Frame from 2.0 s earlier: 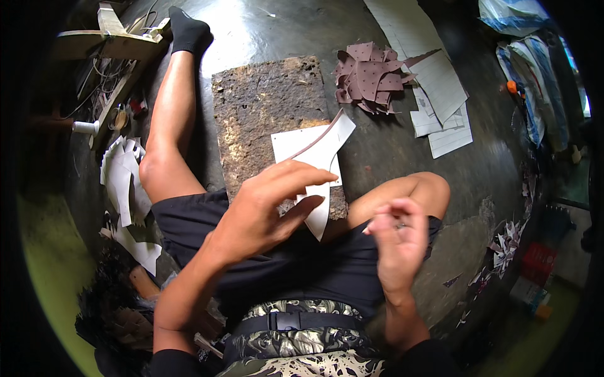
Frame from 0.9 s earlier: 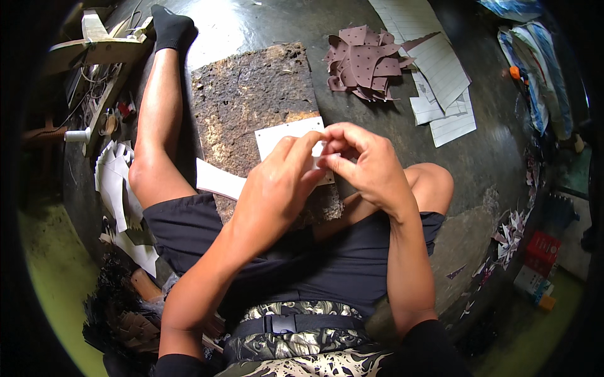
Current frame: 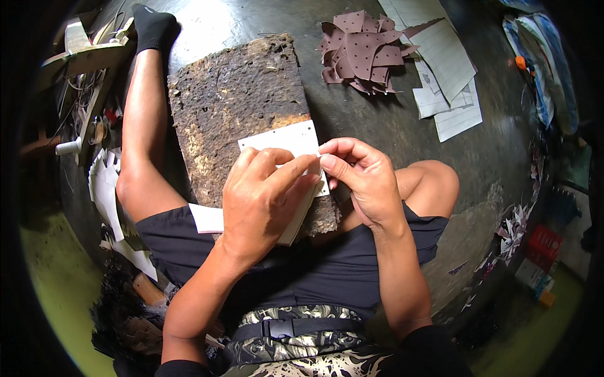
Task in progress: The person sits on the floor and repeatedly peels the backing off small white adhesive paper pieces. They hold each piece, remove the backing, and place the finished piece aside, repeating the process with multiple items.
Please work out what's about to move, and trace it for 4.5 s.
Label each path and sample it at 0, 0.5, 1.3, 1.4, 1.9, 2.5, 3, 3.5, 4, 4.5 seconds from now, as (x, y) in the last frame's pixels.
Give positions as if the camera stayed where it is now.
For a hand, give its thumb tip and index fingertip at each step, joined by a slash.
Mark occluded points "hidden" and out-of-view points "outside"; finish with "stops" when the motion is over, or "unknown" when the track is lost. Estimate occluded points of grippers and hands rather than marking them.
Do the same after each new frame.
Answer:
curved mauve leather piece with white backing: (274, 207) (276, 207) (277, 202) (278, 202) (280, 201) (282, 196) (285, 190) (285, 187) (292, 186) (299, 185)
right hand: (322, 156)/(318, 152) (323, 149)/(317, 155) (323, 143)/(319, 152) (318, 146)/(316, 156) (324, 141)/(315, 151) (323, 144)/(318, 153) (330, 143)/(325, 150) (324, 145)/(319, 155) (322, 145)/(321, 155) (316, 150)/(320, 158)

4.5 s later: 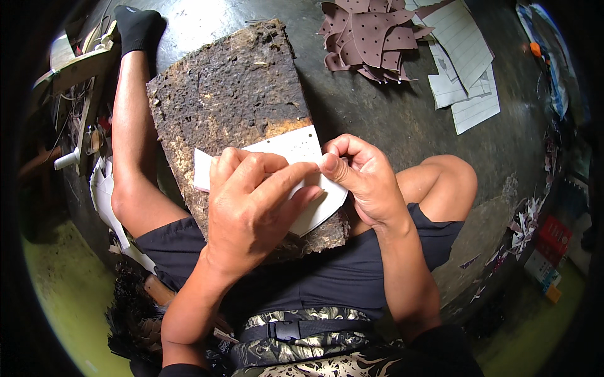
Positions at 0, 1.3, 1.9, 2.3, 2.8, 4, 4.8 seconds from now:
curved mauve leather piece with white backing: (302, 196) (326, 192) (332, 188) (340, 181) (347, 172) (349, 163) (353, 161)
right hand: (320, 156)/(326, 162) (323, 152)/(337, 152) (325, 146)/(345, 143) (368, 147)/(389, 127) (326, 156)/(372, 107) (330, 151)/(358, 105) (341, 146)/(364, 107)

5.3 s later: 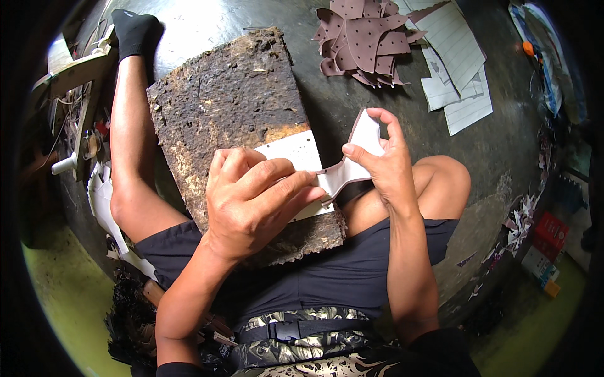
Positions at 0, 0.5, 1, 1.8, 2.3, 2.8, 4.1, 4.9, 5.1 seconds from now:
curved mauve leather piece with white backing: (353, 163) (385, 147) (514, 25) hidden hidden hidden hidden hidden hidden
curved mauve leather piece with white backing: hidden hidden hidden (192, 242) (257, 218) (273, 201) (288, 201) (290, 207) (292, 207)
left hand: (312, 194)/(307, 178) (329, 187)/(332, 165) (127, 214)/(112, 210) (178, 273)/(158, 241) (255, 214)/(245, 206) (318, 193)/(313, 164) (313, 197)/(314, 173) (310, 196)/(308, 178) (310, 197)/(309, 179)
right hand: (344, 147)/(366, 113) (379, 138)/(411, 107) unknown

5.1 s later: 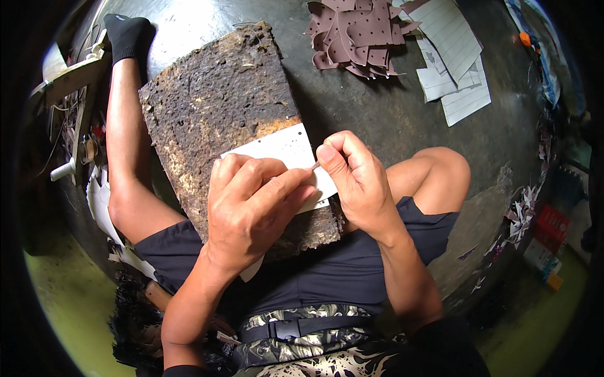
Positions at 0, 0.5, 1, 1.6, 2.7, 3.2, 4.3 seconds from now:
curved mauve leather piece with white backing: (287, 203) (292, 205) (301, 209) (318, 202) (339, 191) (324, 145) (272, 220)
left hand: (305, 193)/(303, 173) (303, 195)/(304, 174) (302, 196)/(305, 175) (300, 197)/(306, 175) (312, 191)/(311, 173) (319, 239)/(312, 206) (305, 185)/(307, 161)
right hand: (320, 148)/(322, 157) (324, 141)/(325, 152) (327, 136)/(331, 144) (331, 131)/(342, 136) (367, 121)/(378, 125) (340, 206)/(339, 173) (322, 153)/(316, 154)

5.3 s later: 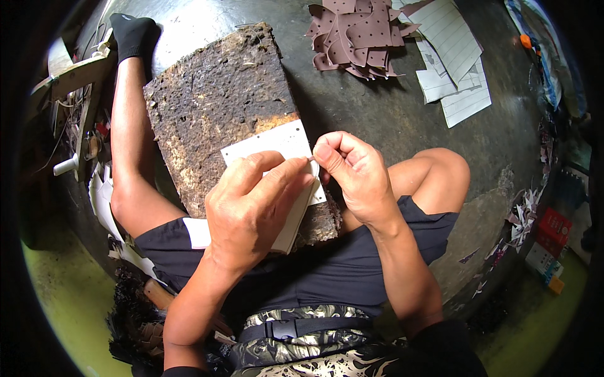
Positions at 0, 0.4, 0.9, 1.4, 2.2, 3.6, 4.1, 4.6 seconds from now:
curved mauve leather piece with white backing: (276, 213) (273, 212) (273, 203) (276, 197) (283, 193) (314, 191) (320, 188) (331, 178)
left hand: (300, 182)/(300, 163) (302, 180)/(299, 164) (306, 179)/(300, 163) (303, 181)/(299, 163) (302, 181)/(299, 165) (300, 184)/(296, 170) (298, 188)/(295, 174) (305, 187)/(302, 173)
right hand: (315, 143)/(309, 155) (310, 143)/(309, 154) (320, 141)/(316, 152) (316, 143)/(314, 155) (312, 145)/(314, 158) (321, 141)/(327, 149) (320, 134)/(332, 146) (358, 126)/(365, 110)

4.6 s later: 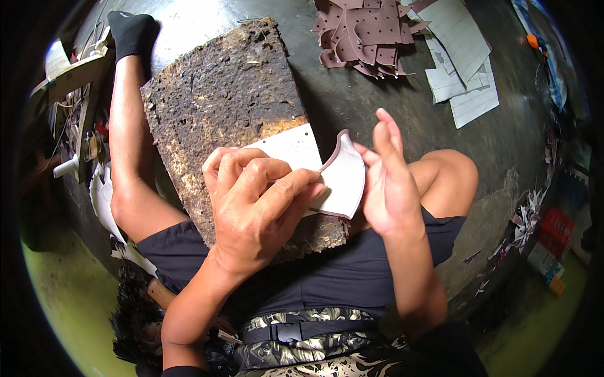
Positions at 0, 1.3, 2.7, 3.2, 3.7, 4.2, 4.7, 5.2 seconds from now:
curved mauve leather piece with white backing: (340, 184) (348, 166) (346, 160) (346, 160) (349, 158) (353, 155) (361, 151) (437, 151)
left hand: (312, 192)/(310, 179) (297, 199)/(310, 177) (297, 201)/(310, 173) (296, 197)/(308, 171) (308, 190)/(307, 171) (312, 186)/(305, 169) (316, 184)/(312, 165) (345, 199)/(351, 175)
right hand: (369, 128)/(374, 110) (324, 150)/(361, 94) (329, 145)/(351, 96) (334, 144)/(353, 99) (339, 141)/(359, 100) (342, 138)/(365, 99) (352, 135)/(374, 99) (435, 135)/(492, 110)

